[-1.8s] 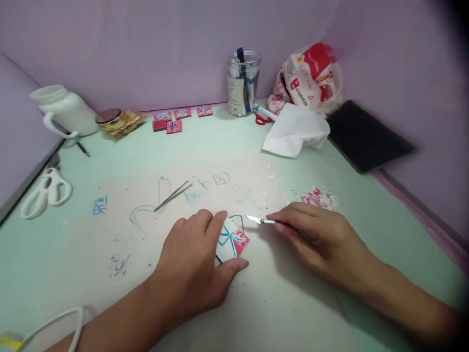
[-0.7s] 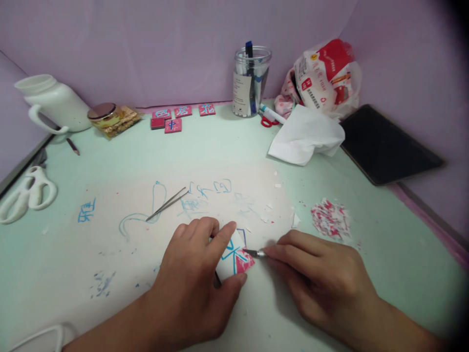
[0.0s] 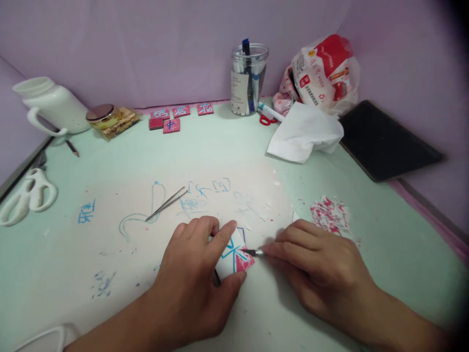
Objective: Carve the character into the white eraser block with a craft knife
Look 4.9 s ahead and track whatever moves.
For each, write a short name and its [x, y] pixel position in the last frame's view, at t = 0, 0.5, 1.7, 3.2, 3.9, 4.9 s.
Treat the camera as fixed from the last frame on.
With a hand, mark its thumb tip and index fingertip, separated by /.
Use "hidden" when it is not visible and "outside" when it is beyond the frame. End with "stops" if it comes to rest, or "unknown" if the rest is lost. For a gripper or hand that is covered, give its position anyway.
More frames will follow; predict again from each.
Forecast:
left hand: [236, 269]/[238, 226] [236, 268]/[238, 226] [237, 273]/[256, 237] [250, 285]/[243, 230] [249, 281]/[243, 229] [244, 276]/[243, 223]
right hand: [287, 255]/[263, 254] [280, 248]/[273, 262] [285, 252]/[274, 268] [289, 254]/[269, 260] [290, 267]/[282, 284] [288, 248]/[271, 250]

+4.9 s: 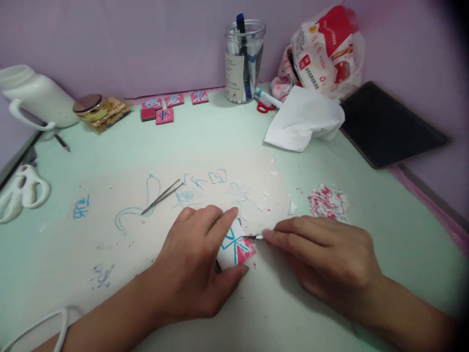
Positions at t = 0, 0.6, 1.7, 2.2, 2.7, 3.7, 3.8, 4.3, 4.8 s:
left hand: [241, 265]/[239, 214] [238, 260]/[239, 221] [234, 260]/[242, 219] [235, 259]/[241, 217] [236, 260]/[242, 217] [239, 273]/[238, 223] [242, 275]/[238, 225] stops
right hand: [284, 236]/[267, 239] [280, 236]/[266, 241] [279, 226]/[267, 240] [281, 227]/[271, 244] [274, 236]/[272, 241] [274, 243]/[263, 235] [279, 241]/[264, 238] [285, 243]/[267, 241] [286, 244]/[268, 242]

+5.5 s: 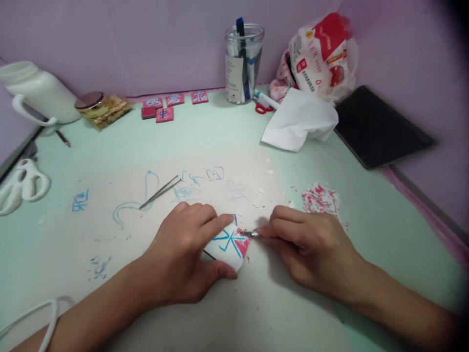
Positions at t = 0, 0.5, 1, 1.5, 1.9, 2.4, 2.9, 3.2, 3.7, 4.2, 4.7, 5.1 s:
white and pink eraser block: [229, 242] [229, 244] [229, 243] [230, 244] [231, 243] [242, 243] stops
craft knife: [265, 235] [264, 233] [264, 233] [267, 235] [271, 223] [270, 227] [278, 238] [279, 238] [277, 238] [277, 236] [287, 236] [283, 238]
left hand: [237, 268]/[234, 221] [237, 267]/[237, 223] [237, 269]/[237, 222] [238, 267]/[239, 222] [238, 270]/[238, 223] [234, 264]/[247, 215] [243, 261]/[239, 227] [243, 261]/[242, 227] stops
right hand: [275, 236]/[263, 242] [273, 230]/[261, 239] [273, 233]/[257, 240] [273, 235]/[270, 243] [275, 224]/[267, 225] [280, 222]/[265, 228] [290, 239]/[277, 240] [291, 239]/[276, 242] [289, 238]/[279, 245] [289, 233]/[289, 251] [296, 235]/[291, 244] [296, 234]/[283, 242]

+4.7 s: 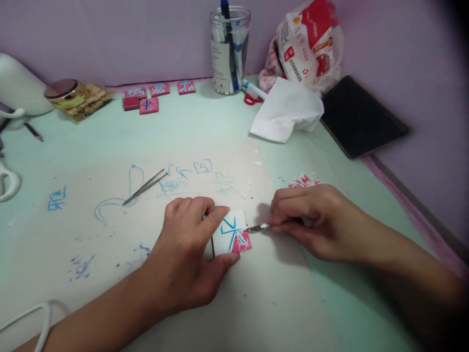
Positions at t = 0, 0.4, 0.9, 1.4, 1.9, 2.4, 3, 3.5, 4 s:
craft knife: [273, 225] [269, 226] [268, 227] [266, 226] stops

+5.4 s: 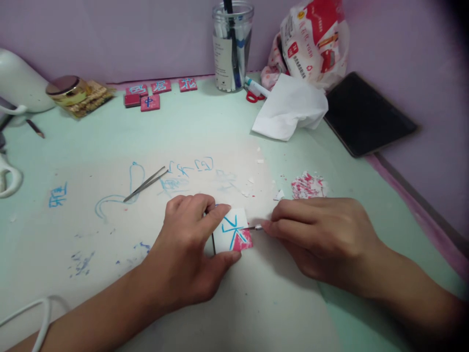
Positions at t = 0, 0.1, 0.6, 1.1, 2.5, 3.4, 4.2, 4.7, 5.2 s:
white and pink eraser block: [232, 231] [232, 231] [232, 231] [231, 231] [214, 215] [216, 227] [208, 224] [200, 213] [198, 216]
craft knife: [269, 227] [268, 226] [267, 224] [266, 224] [296, 201] [283, 211] [282, 204] [229, 189] [236, 190]
left hand: [231, 248]/[231, 214] [231, 248]/[231, 214] [231, 249]/[231, 216] [231, 248]/[232, 216] [202, 234]/[223, 208] [224, 246]/[207, 204] [200, 237]/[211, 204] [191, 229]/[200, 198] [191, 233]/[204, 202]
right hand: [281, 222]/[274, 235] [279, 222]/[272, 234] [279, 221]/[274, 235] [284, 221]/[279, 239] [293, 205]/[292, 206] [284, 215]/[280, 213] [280, 203]/[276, 199] [207, 189]/[212, 191] [212, 193]/[212, 195]

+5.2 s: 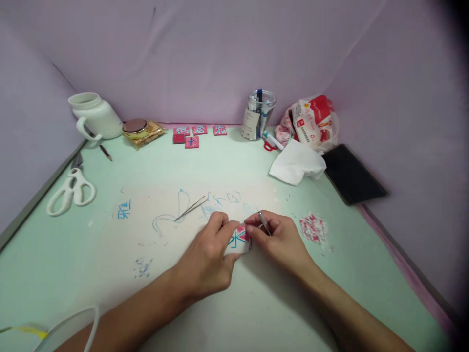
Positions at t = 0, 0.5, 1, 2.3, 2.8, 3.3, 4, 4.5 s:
white and pink eraser block: [237, 240] [235, 240] [241, 252] [243, 258] stops
craft knife: [265, 224] [274, 223] [283, 243] [269, 262] [269, 263] [269, 262] [269, 262] [283, 252]
left hand: [229, 252]/[244, 230] [232, 251]/[239, 227] [248, 265]/[242, 225] [242, 269]/[244, 237] stops
right hand: [247, 224]/[245, 224] [257, 223]/[254, 216] [278, 243]/[271, 239] [278, 266]/[265, 263] [278, 266]/[265, 264] [277, 264]/[263, 262] [284, 265]/[267, 270] [281, 254]/[276, 253]

